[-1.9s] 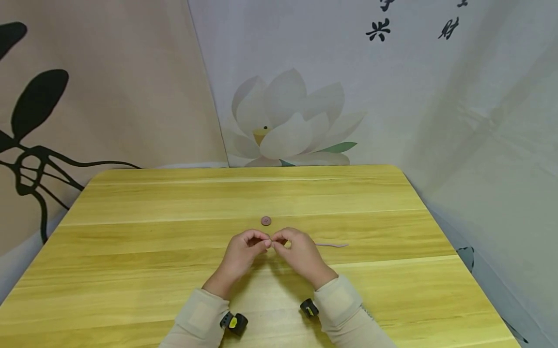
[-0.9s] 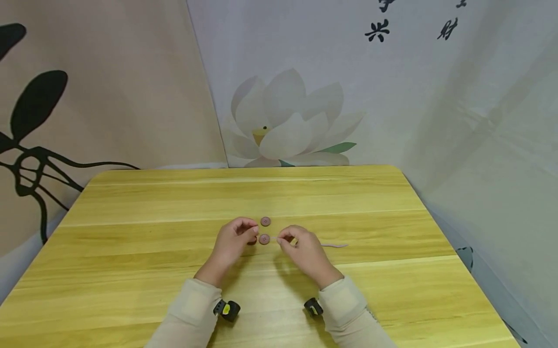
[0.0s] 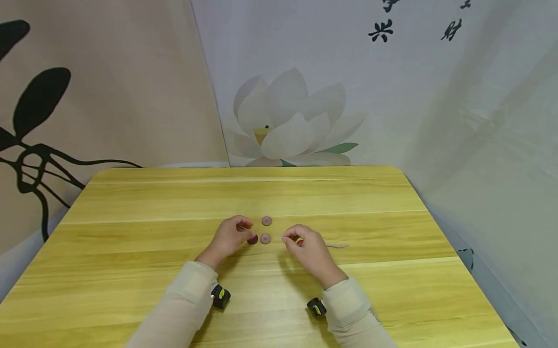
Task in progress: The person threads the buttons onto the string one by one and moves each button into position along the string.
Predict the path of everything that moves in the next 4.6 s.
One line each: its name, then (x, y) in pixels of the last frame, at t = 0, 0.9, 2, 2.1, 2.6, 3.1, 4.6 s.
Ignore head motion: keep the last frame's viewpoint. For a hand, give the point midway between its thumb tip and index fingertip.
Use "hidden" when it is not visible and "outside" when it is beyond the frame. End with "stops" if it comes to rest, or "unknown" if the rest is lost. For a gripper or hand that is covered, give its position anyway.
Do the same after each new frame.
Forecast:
left hand: (248, 230) (251, 237) (250, 241) (250, 241) (249, 239) (244, 232) (256, 235)

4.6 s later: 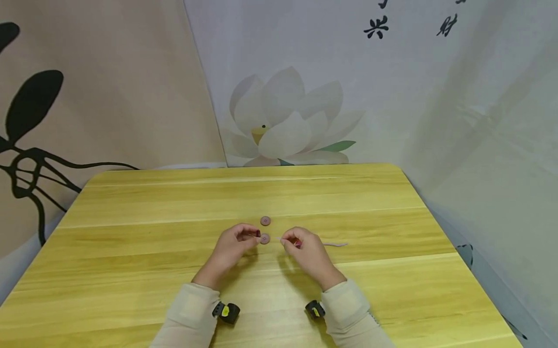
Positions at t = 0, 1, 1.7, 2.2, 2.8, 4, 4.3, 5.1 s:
dark red button: (258, 234) (269, 239) (272, 242) stops
left hand: (254, 235) (265, 240) (267, 241) stops

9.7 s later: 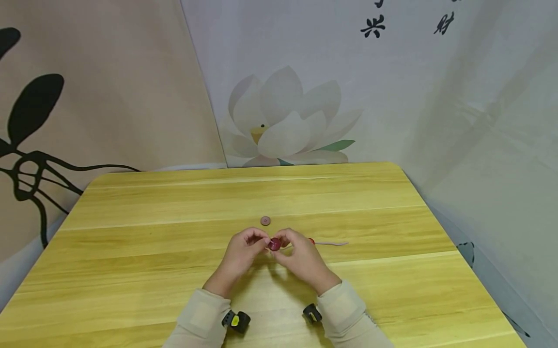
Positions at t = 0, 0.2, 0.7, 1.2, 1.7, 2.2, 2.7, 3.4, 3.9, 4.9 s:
dark red button: (275, 245) (275, 244) (280, 242) (285, 241) (290, 240) (295, 241) (298, 241) stops
thin pink string: (316, 243) (316, 243) (322, 243) (327, 244) (281, 239) (283, 239) stops
right hand: (267, 246) (268, 246) (273, 245) (278, 244) (283, 244) (287, 244) (291, 244) stops

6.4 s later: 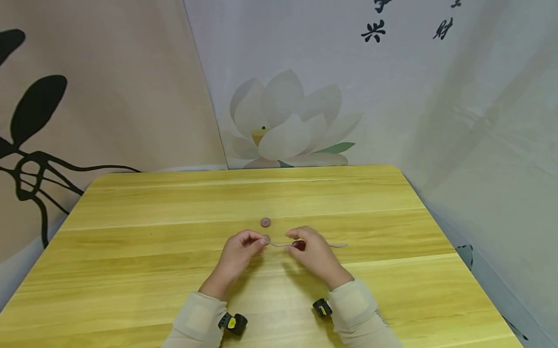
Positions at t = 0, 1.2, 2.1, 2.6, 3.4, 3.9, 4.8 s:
thin pink string: (286, 245) (316, 245) (318, 245) (326, 245) stops
right hand: (281, 242) (266, 244) (269, 245) (278, 242) stops

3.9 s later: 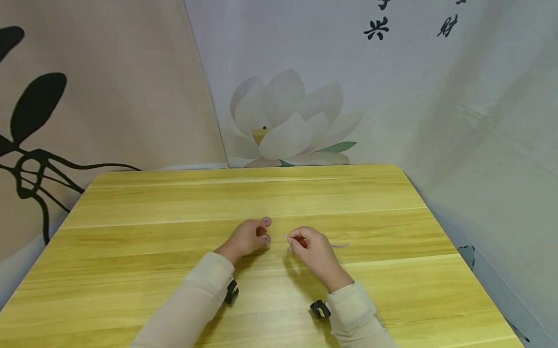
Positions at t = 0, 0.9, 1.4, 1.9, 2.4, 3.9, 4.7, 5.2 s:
mauve button: (266, 239) (266, 239) (266, 238) (263, 235) (263, 230) (270, 236) (275, 240) (277, 242)

